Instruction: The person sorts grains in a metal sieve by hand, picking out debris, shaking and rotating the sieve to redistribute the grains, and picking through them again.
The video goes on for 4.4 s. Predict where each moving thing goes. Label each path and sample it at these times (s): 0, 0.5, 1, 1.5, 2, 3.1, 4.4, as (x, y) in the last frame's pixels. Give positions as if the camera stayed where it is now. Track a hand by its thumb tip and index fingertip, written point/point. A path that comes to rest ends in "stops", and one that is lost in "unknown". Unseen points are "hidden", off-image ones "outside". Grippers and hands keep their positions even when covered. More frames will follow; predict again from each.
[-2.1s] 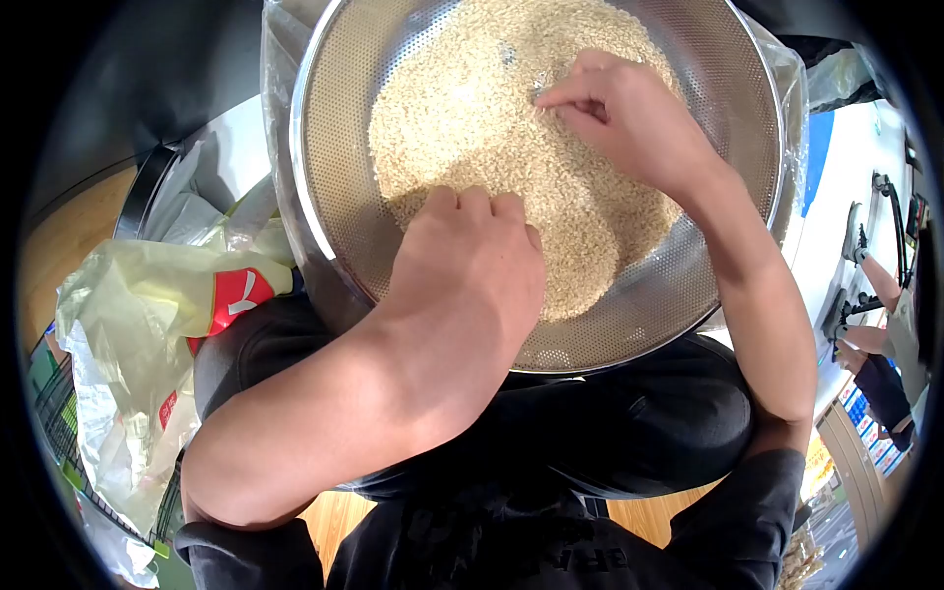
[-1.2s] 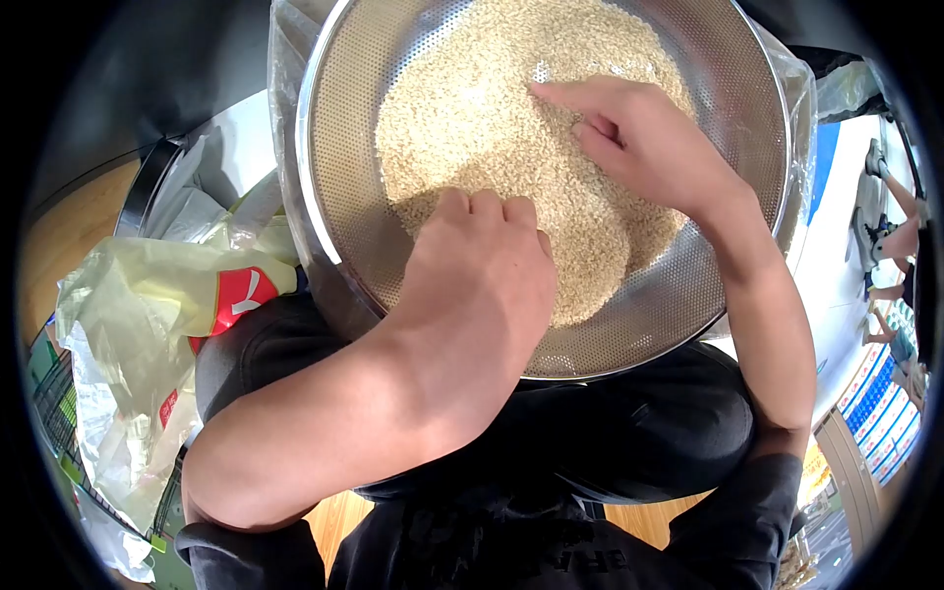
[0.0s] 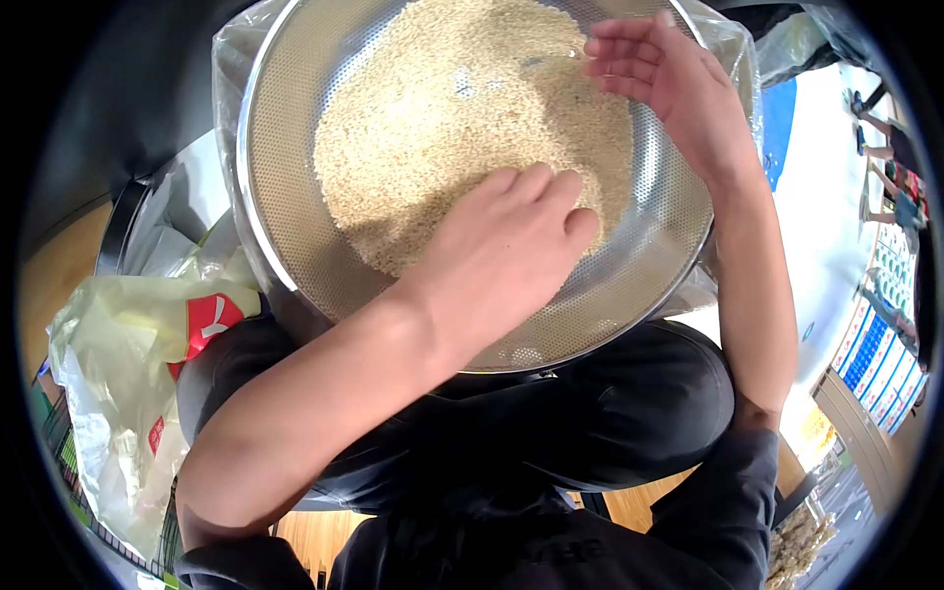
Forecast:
pile of pale grains: (472, 130) (460, 132) (490, 118) (498, 151) (474, 157) stops
left hand: (526, 239)/(542, 219) (625, 152)/(617, 137) (612, 210)/(622, 215) (593, 57)/(594, 69) (587, 115)/(581, 102) (529, 102)/(529, 81) (512, 98)/(519, 89)
right hand: (642, 23)/(600, 24) (774, 41)/outside (804, 82)/(755, 24) (799, 74)/(747, 24) (787, 66)/(735, 21) (791, 75)/(733, 22) (805, 89)/(750, 33)

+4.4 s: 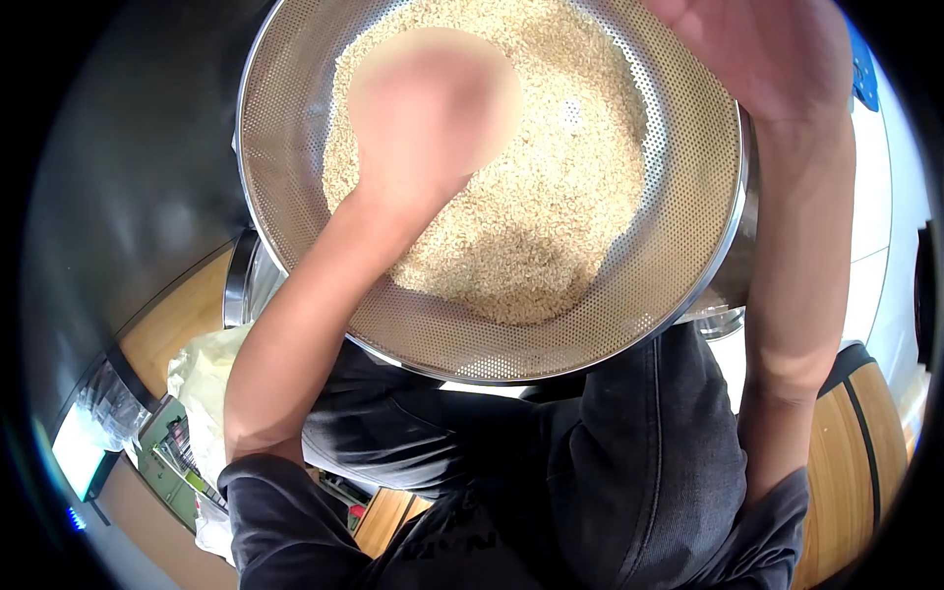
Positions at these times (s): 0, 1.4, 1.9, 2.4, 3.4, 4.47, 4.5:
pile of pale grains: (490, 159) (451, 161) stops
left hand: (476, 94)/(481, 80) (430, 226)/(427, 211) (430, 235)/(423, 220) (430, 242)/(424, 225) (449, 235)/(447, 221) unknown

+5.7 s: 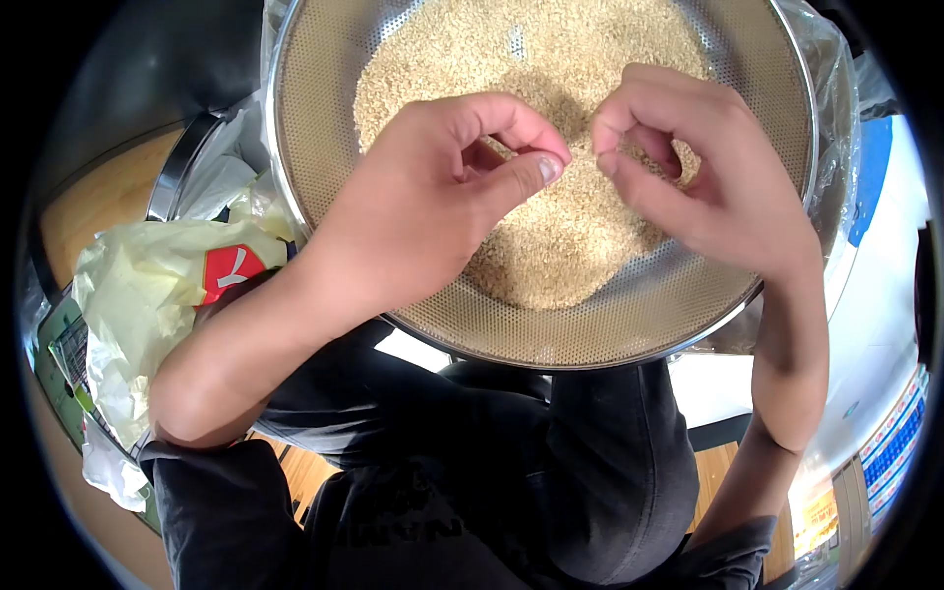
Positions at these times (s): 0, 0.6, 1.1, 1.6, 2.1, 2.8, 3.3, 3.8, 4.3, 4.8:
pile of pale grains: (534, 118) (534, 118) (534, 118) (558, 114) (528, 143) stops
left hand: (544, 175)/(548, 165) (578, 163)/(566, 166) (565, 206)/(598, 172) (565, 230)/(595, 192) (525, 316)/(573, 202) (523, 383)/(570, 323) (516, 401)/(573, 326) unknown
right hand: (618, 159)/(614, 144) (616, 161)/(605, 140) (866, 117)/(848, 89) (818, 97)/(810, 94) (723, 122)/(721, 95) (682, 148)/(688, 167) (684, 147)/(683, 169) (675, 156)/(676, 169) (668, 148)/(668, 152) (672, 140)/(661, 128)

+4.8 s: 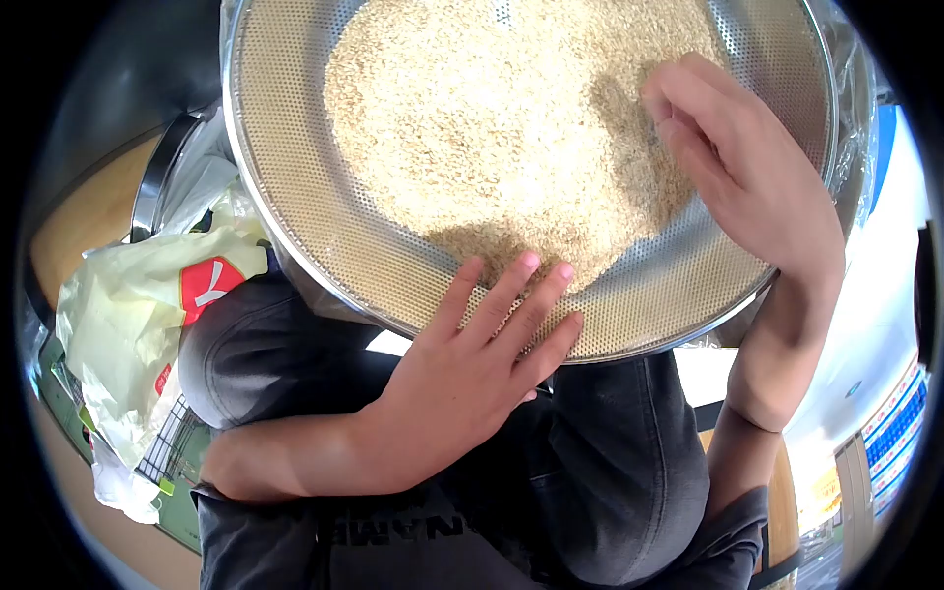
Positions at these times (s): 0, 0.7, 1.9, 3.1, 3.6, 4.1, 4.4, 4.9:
left hand: (523, 400)/(572, 319) (529, 367)/(572, 314) (541, 365)/(570, 306) (542, 365)/(568, 306) (532, 365)/(561, 310) stops
right hand: (681, 118)/(669, 105) (877, 112)/(865, 110) (606, 108)/(611, 106) (630, 107)/(627, 103) (659, 132)/(648, 135) (694, 155)/(710, 137) (744, 138)/(752, 119) (867, 97)/(850, 85)

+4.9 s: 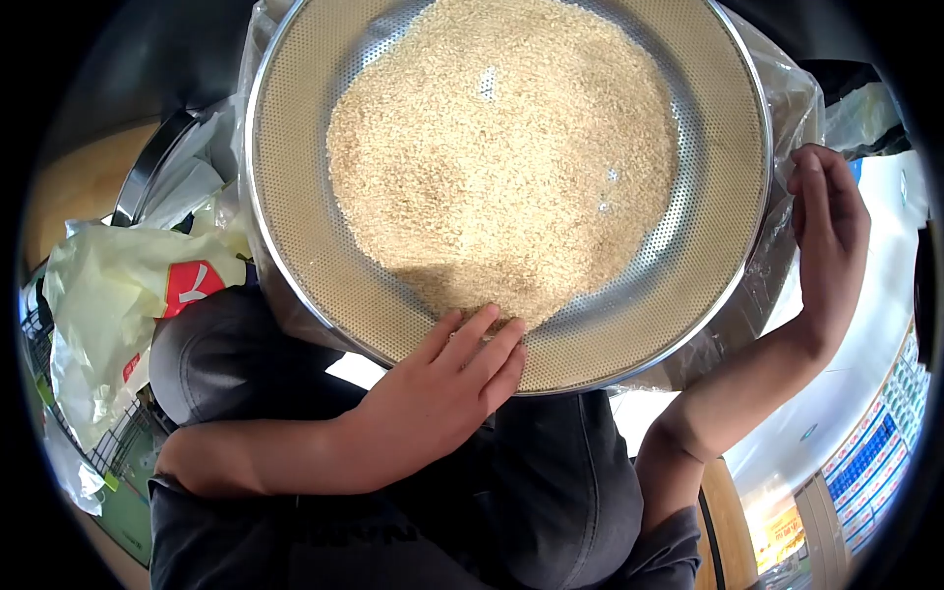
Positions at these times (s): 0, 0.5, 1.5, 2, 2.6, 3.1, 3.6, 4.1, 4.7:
right hand: (807, 159)/(792, 150) (636, 155)/(631, 137) (597, 143)/(601, 133) (596, 142)/(602, 136) (596, 146)/(603, 137) (592, 145)/(598, 139) (630, 145)/(631, 134) (795, 154)/(801, 142) (635, 139)/(609, 93)

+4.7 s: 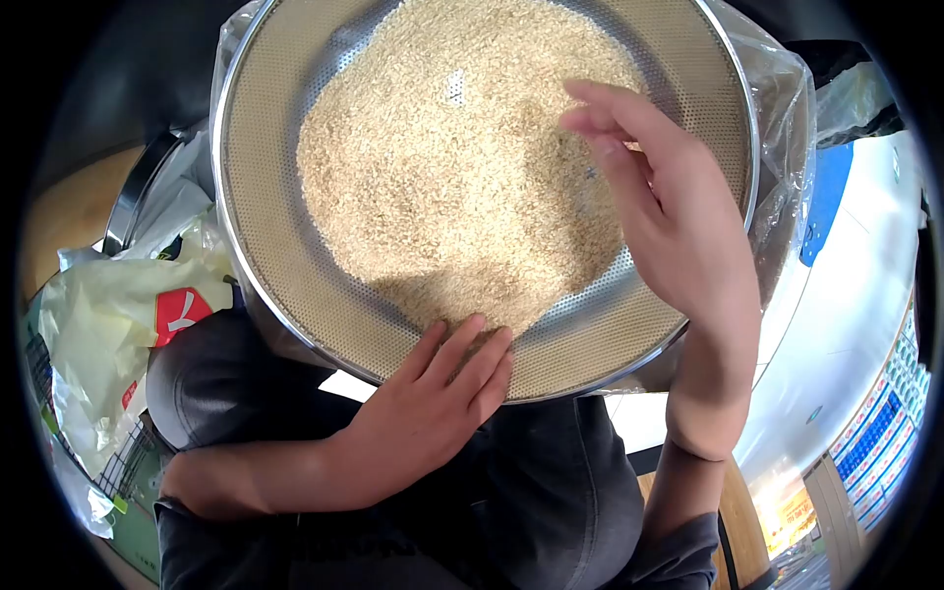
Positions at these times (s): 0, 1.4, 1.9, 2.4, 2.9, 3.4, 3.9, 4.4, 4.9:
pile of pale grains: (472, 156) (465, 170) (464, 172) (464, 169) (465, 170) (466, 168) (467, 171) (469, 168) (460, 173)
right hand: (609, 138)/(578, 91) (614, 182)/(586, 154) (551, 165)/(526, 157) (575, 78)/(532, 85) (578, 46)/(538, 48) (481, 180)/(459, 208) (617, 47)/(567, 71) (552, 185)/(524, 207) (511, 157)/(505, 156)

